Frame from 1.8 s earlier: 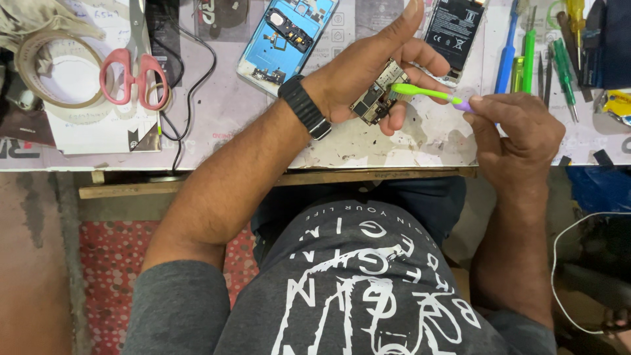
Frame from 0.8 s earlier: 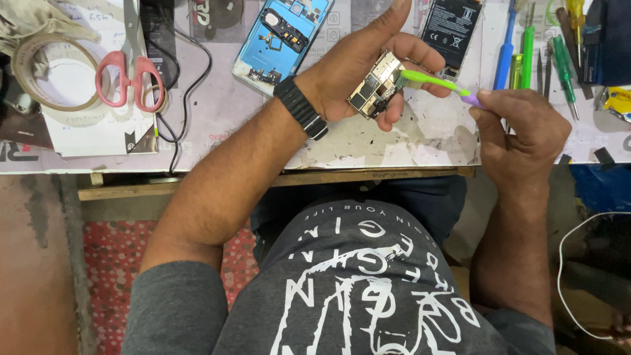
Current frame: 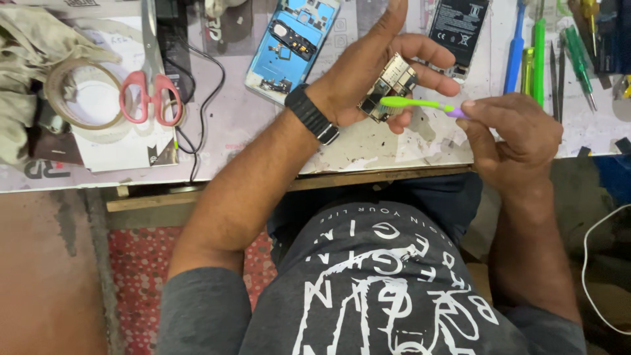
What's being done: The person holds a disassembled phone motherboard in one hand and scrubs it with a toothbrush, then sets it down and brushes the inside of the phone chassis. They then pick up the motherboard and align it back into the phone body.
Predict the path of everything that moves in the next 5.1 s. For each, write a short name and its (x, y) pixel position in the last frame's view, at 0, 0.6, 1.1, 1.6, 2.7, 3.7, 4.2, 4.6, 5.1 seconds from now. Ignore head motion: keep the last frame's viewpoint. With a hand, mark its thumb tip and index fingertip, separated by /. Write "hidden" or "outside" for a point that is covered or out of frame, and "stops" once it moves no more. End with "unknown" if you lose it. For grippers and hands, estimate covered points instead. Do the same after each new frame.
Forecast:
green and purple toothbrush: (455, 111) (446, 108) (446, 108) (445, 100) (458, 95) (454, 101) (448, 112) (444, 106) (445, 104)
right hand: (460, 117)/(473, 107) (455, 106)/(467, 102) (456, 103)/(459, 104) (452, 99)/(455, 101) (467, 100)/(473, 98) (462, 102)/(465, 103) (464, 106)/(467, 110) (456, 101)/(457, 107) (455, 99)/(457, 103)

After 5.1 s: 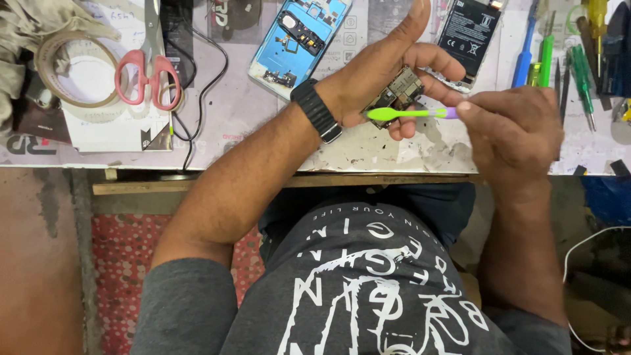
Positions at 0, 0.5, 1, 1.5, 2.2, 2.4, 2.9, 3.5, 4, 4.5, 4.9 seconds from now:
green and purple toothbrush: (449, 112) (452, 108) (462, 112) (461, 104) (457, 107) (453, 110) (451, 107) (444, 110) (459, 100) (469, 90) (465, 94)
left hand: outside/(458, 82) outside/(453, 79) outside/(457, 82) outside/(455, 78) (422, 1)/(453, 80) outside/(453, 82) (426, 10)/(448, 84) (422, 7)/(444, 86) (415, 4)/(447, 87) (405, 5)/(448, 82) outside/(451, 78)
right hand: (459, 108)/(460, 112) (464, 103)/(465, 104) (474, 110)/(476, 113) (472, 105)/(481, 106) (463, 105)/(474, 108) (460, 107)/(469, 107) (457, 107)/(465, 107) (449, 110)/(454, 107) (463, 97)/(466, 100) (479, 97)/(477, 93) (484, 99)/(485, 93)

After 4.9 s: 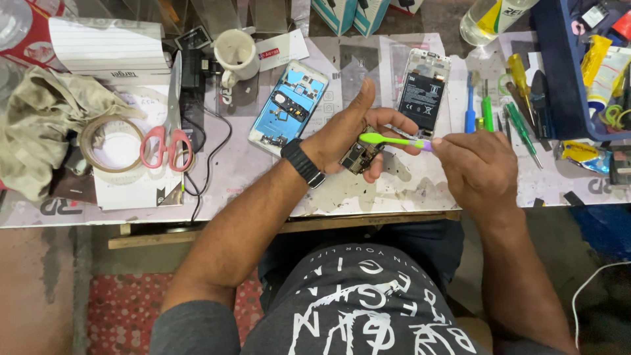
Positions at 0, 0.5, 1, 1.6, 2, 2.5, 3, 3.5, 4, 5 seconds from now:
phone motherboard: (363, 151) (363, 151) (362, 149) (363, 149) (363, 150) (363, 144) (353, 133) (386, 136) (395, 126) (369, 150)
green and purple toothbrush: (424, 145) (431, 138) (422, 146) (449, 144) (439, 157) (430, 160) (511, 144) (518, 142) (518, 142) (520, 134)
left hand: (362, 77)/(415, 132) (363, 72)/(417, 128) (359, 73)/(416, 125) (361, 78)/(415, 127) (365, 81)/(414, 129) (363, 78)/(405, 123) (362, 86)/(388, 117) (400, 90)/(399, 112) (362, 85)/(389, 100) (343, 94)/(409, 131)
right hand: (443, 147)/(442, 143) (445, 138)/(449, 142) (437, 146)/(442, 147) (461, 149)/(461, 152) (455, 157)/(459, 160) (451, 160)/(450, 162) (504, 157)/(515, 147) (378, 174)/(401, 147) (413, 143)/(412, 138) (519, 135)/(526, 140)

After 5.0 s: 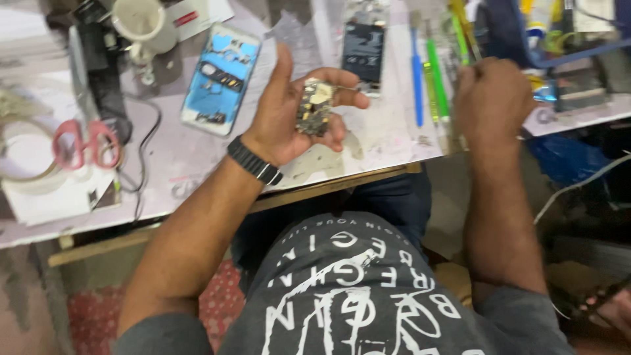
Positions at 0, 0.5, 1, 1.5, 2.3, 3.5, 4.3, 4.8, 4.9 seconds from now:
phone motherboard: (314, 106) (321, 116) stops
green and purple toothbrush: (467, 69) (484, 35) (369, 122) (362, 122) (364, 121) (381, 88) (381, 121) (364, 118) (358, 113)
left hand: (273, 47)/(354, 80) (277, 44)/(370, 98) (279, 40)/(366, 95) (280, 42)/(363, 91) (281, 40)/(365, 98) (288, 39)/(369, 96) (285, 40)/(362, 99) (290, 40)/(363, 101) (290, 40)/(361, 102)
right hand: (467, 71)/(474, 76) (486, 57)/(487, 48) (371, 128)/(369, 112) (369, 128)/(362, 110) (368, 129)/(362, 113) (386, 97)/(379, 85) (385, 121)/(374, 112) (364, 119)/(351, 111) (362, 118)/(350, 110)

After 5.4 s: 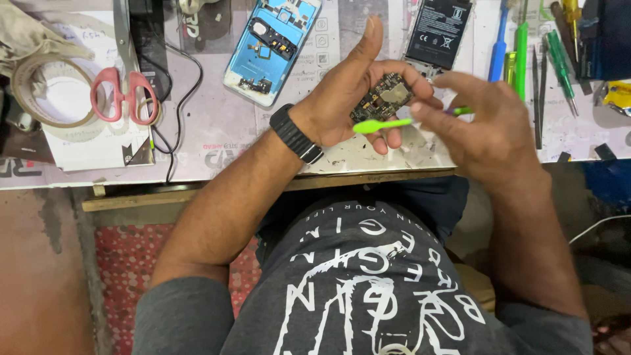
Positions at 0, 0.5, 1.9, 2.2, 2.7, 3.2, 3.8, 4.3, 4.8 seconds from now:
phone motherboard: (382, 102) (388, 97) (361, 88) (362, 85) (415, 82) (441, 76) (451, 60) (457, 63) (441, 75)
green and purple toothbrush: (429, 117) (431, 112) (548, 95) (554, 86) (560, 89) stops
left hand: (364, 11)/(425, 97) (367, 13)/(432, 91) (368, 50)/(399, 69) (364, 44)/(399, 63) (423, 59)/(454, 55) (437, 60)/(464, 43) (420, 42)/(407, 13) (449, 50)/(453, 45) (441, 66)/(450, 60)
right hand: (424, 111)/(417, 107) (435, 110)/(426, 102) (531, 100)/(546, 86) (544, 88)/(563, 76) (437, 101)/(436, 82) (447, 99)/(446, 93) (459, 81)/(457, 82) (462, 89)/(464, 82) (486, 86)/(472, 65)

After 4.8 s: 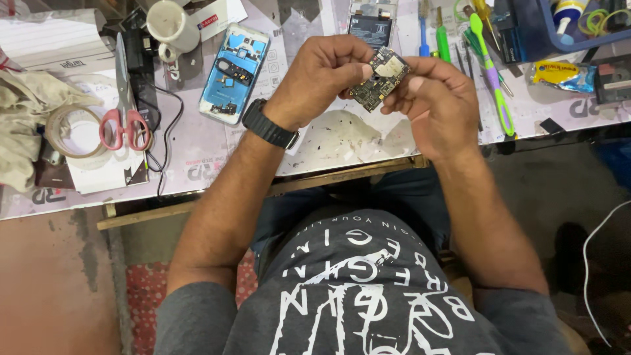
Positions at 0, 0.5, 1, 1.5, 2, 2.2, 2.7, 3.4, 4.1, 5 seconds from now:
phone motherboard: (379, 80) (370, 97) (375, 99) (360, 106) (350, 123) (371, 131) (363, 122) stops
green and purple toothbrush: (492, 76) (492, 76) (492, 76) (492, 76) (492, 76) (492, 76) (492, 76) (513, 53) outside outside
white phone chassis with black battery: (371, 28) (371, 28) (371, 28) (384, 25) (370, 34) (363, 41) (337, 70) (342, 77) (338, 81) (338, 81)
left hand: (369, 70)/(377, 65) (366, 82)/(374, 83) (364, 44)/(343, 22) (383, 34)/outside (375, 44)/(359, 6) (373, 40)/(356, 8) (343, 68)/(324, 54) (354, 40)/(339, 23) outside outside
right hand: (416, 82)/(399, 66) (396, 83)/(388, 77) (390, 87)/(386, 87) (366, 100)/(364, 98) (360, 117)/(361, 115) (376, 117)/(376, 104) (453, 77)/(463, 66) (505, 54)/(517, 52) outside outside

